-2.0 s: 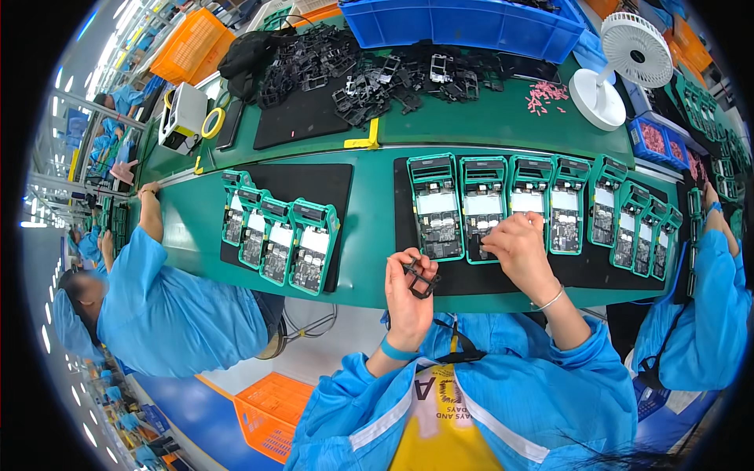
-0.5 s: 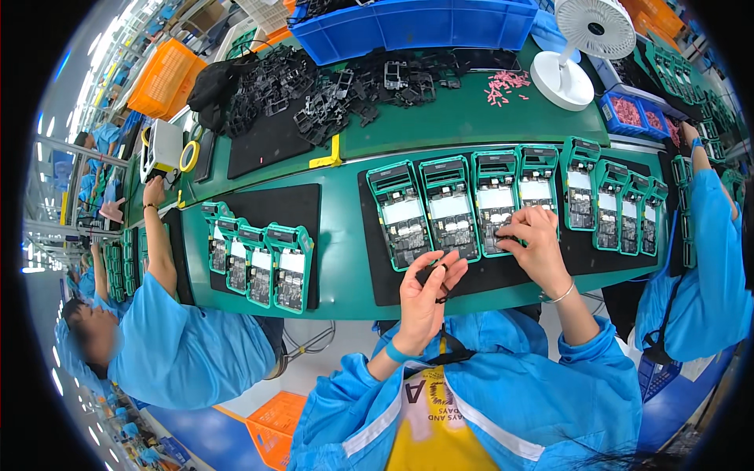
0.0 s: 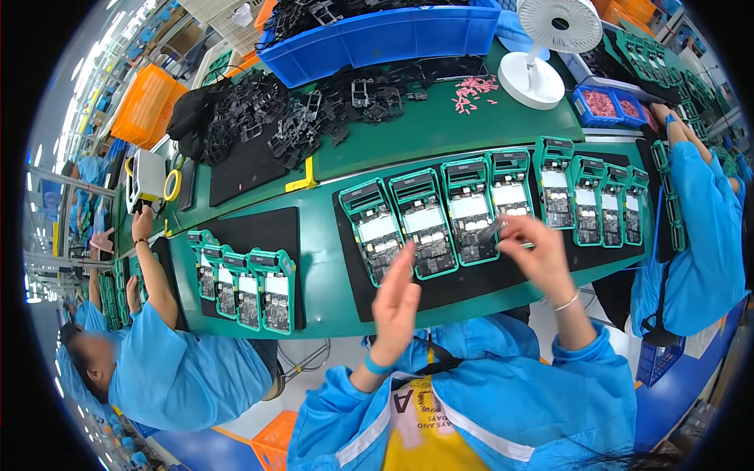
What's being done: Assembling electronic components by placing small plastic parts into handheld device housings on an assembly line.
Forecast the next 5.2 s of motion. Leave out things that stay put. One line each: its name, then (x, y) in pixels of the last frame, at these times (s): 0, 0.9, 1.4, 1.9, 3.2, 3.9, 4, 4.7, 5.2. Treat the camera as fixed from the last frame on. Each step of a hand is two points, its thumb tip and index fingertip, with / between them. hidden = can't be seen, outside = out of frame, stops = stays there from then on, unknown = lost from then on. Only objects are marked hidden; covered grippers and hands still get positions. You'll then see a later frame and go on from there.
black tray with four green housings: (438, 226) (438, 226) (418, 236) (481, 227) (606, 179) stops
black tray with four green housings: (247, 278) (247, 278) (247, 278) (247, 278) (247, 278) (344, 259) (384, 246) (424, 243) (424, 243)
black plastic frame: (491, 233) (507, 242) (488, 251) hidden hidden hidden hidden hidden hidden
bunch of black plastic frames: hidden hidden hidden hidden hidden hidden hidden (385, 94) (402, 124)
left hand: (411, 284)/(404, 252) (345, 256)/(331, 233) (327, 252)/(319, 235) (398, 245)/(364, 209) (194, 270)/(188, 273) (270, 271)/(275, 269) (301, 271)/(307, 267) (408, 114)/(402, 90) (401, 132)/(403, 118)
right hand: (503, 247)/(505, 233) (512, 249)/(513, 243) (492, 254)/(513, 218) (560, 216)/(574, 182) (610, 165)/(612, 146) (427, 247)/(440, 209) (474, 218)/(484, 191) (480, 115)/(480, 115) (473, 122)/(477, 121)

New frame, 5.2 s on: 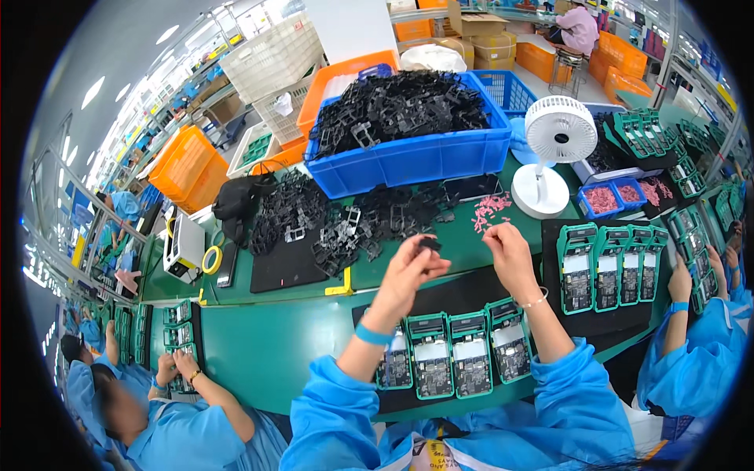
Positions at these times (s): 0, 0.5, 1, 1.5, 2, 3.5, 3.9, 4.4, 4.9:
bunch of black plastic frames: (429, 246) (453, 311) (454, 317) (440, 319) (412, 320) (391, 310) (390, 320) (420, 332) (442, 342)
black plastic frame: hidden hidden hidden hidden hidden (425, 248) (432, 296) (454, 327) hidden
left hand: (427, 254)/(430, 241) (454, 312)/(453, 301) (456, 318)/(455, 308) (442, 319)/(444, 309) (412, 321)/(415, 306) (402, 310)/(402, 303) (403, 317)/(403, 316) (411, 328)/(424, 316) (447, 347)/(447, 322)
right hand: (488, 242)/(491, 241) (477, 311)/(477, 301) (474, 316)/(471, 308) (454, 316)/(447, 304) (427, 315)/(413, 307) (442, 240)/(439, 240) (449, 290)/(446, 287) (469, 325)/(464, 320) (463, 338)/(460, 332)

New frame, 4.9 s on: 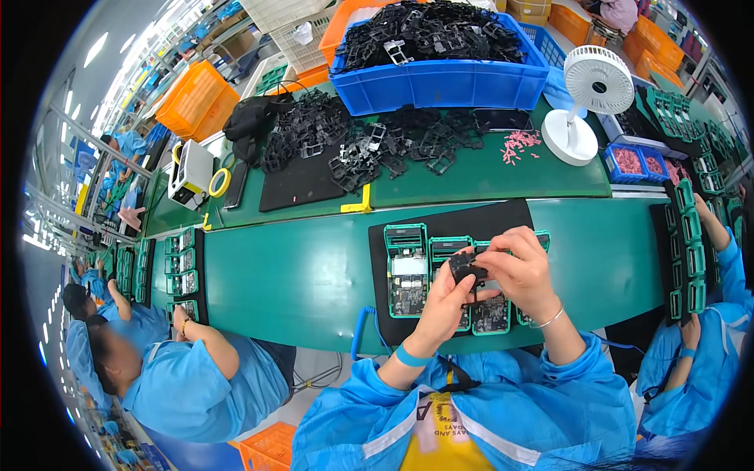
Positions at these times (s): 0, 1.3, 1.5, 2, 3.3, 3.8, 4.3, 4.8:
bunch of black plastic frames: (467, 268) (466, 266) (460, 265) (462, 262) (446, 273) (406, 293) (355, 299) (380, 298)
left hand: (471, 275)/(472, 249) (468, 269)/(475, 257) (466, 264)/(471, 254) (472, 270)/(467, 254) (456, 281)/(450, 266) (395, 289)/(397, 283) (351, 299)/(362, 296) (375, 298)/(380, 288)
right hand: (489, 266)/(488, 258) (532, 166)/(533, 162) (539, 160)/(543, 160) (506, 252)/(505, 247) (465, 279)/(466, 263) (420, 286)/(418, 279) (418, 303)/(419, 299) (407, 307)/(406, 294)

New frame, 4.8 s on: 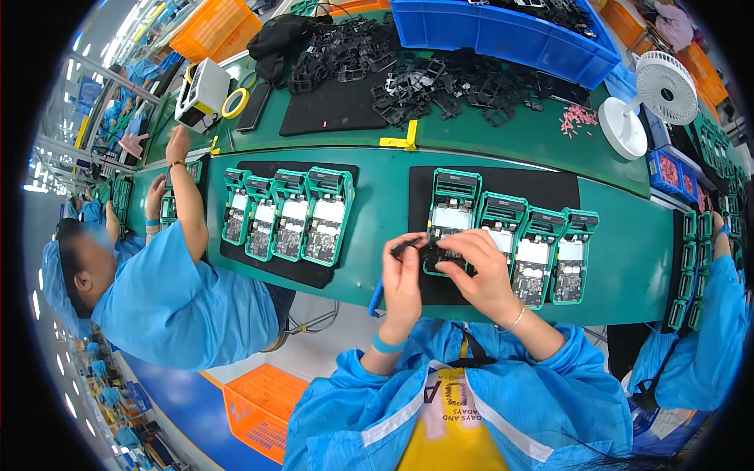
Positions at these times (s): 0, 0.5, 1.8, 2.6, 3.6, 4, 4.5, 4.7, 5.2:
bunch of black plastic frames: (415, 251) (484, 280) (487, 279) (487, 279) (487, 279) hidden hidden hidden hidden
black plastic frame: hidden hidden (493, 119) (546, 282) (524, 290) stops
black plastic frame: hidden hidden (435, 108) (430, 258) (455, 273) (480, 276) (568, 284) (566, 285) (561, 288)
left hand: (410, 250)/(415, 240) (469, 304)/(470, 236) (438, 117)/(439, 105) (435, 278)/(425, 235) (462, 291)/(459, 254) (480, 295)/(481, 258) (511, 313)/(534, 293) (507, 314)/(529, 299) (507, 313)/(528, 299)
right hand: (444, 266)/(447, 251) (500, 284)/(498, 274) (509, 140)/(503, 131) (557, 283)/(555, 277) (541, 298)/(534, 294) (531, 289)/(529, 277) (576, 283)/(573, 279) (577, 291)/(576, 284) (566, 296)/(568, 291)

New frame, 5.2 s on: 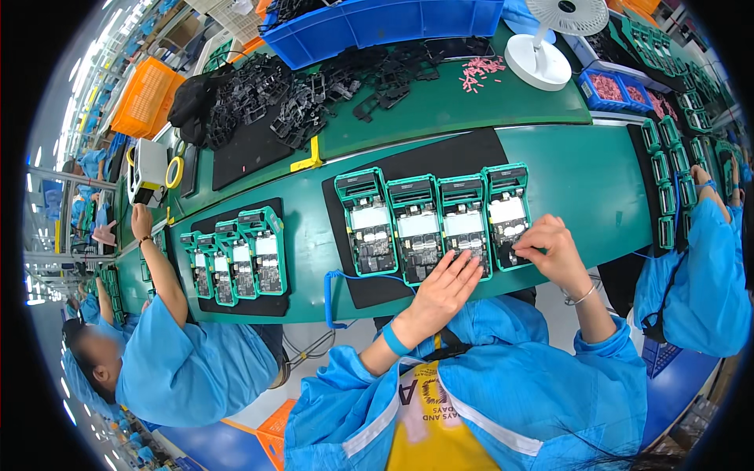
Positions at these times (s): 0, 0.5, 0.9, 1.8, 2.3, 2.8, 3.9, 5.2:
black tray with four green housings: (428, 219) (428, 219) (441, 221) (582, 191) stops
black tray with four green housings: (237, 257) (237, 257) (237, 257) (237, 257) (264, 253) (347, 233) (370, 230) (370, 230)
bunch of black plastic frames: hidden hidden hidden hidden (229, 124) (221, 122) (311, 304) (322, 323)
left hand: (463, 290)/(479, 270) (339, 254)/(319, 231) (353, 260)/(343, 233) (219, 223)/(211, 211) (204, 253)/(209, 260) (307, 257)/(278, 248) (312, 303)/(310, 284) (313, 338)/(315, 309)
right hand: (521, 255)/(521, 250) (522, 258)/(521, 248) (537, 236)/(539, 214) (510, 130)/(505, 123) (237, 135)/(230, 120) (232, 137)/(216, 127) (332, 297)/(328, 290) (340, 313)/(333, 308)

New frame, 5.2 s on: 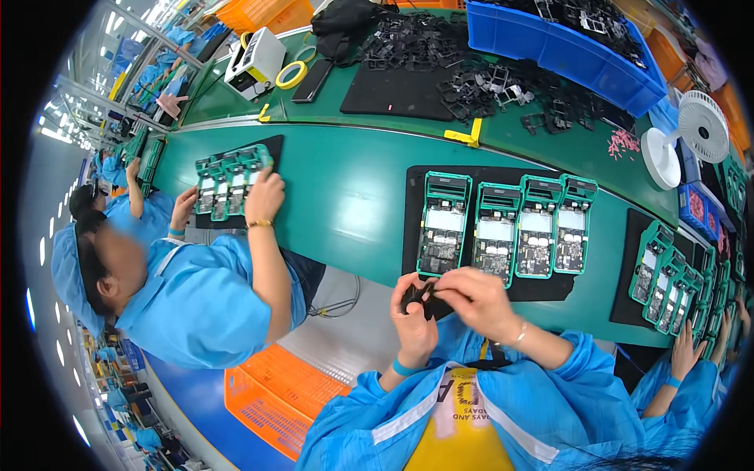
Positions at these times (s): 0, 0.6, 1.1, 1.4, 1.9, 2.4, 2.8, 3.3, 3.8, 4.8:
bunch of black plastic frames: (421, 297) (425, 300) (442, 295) (454, 293) (471, 291) (475, 293) (480, 289) (481, 284) (493, 289) (509, 297)
black plastic frame: hidden hidden hidden hidden (508, 260) (532, 261) stops
black plastic frame: hidden hidden hidden hidden hidden hidden hidden (527, 266) (571, 255) (565, 257)
left hand: (408, 308)/(413, 278) (392, 299)/(421, 282) (412, 293)/(439, 278) (441, 288)/(455, 272) (449, 288)/(465, 262) (448, 285)/(471, 265) (457, 281)/(477, 265) (450, 279)/(473, 251) (478, 269)/(496, 263) (498, 272)/(518, 276)
right hand: (445, 294)/(443, 286) (501, 276)/(502, 273) (501, 275)/(500, 272) (469, 305)/(474, 293) (526, 278)/(525, 267) (541, 266)/(541, 263) (497, 299)/(500, 287) (535, 279)/(535, 269) (578, 263)/(578, 259) (573, 263)/(574, 258)

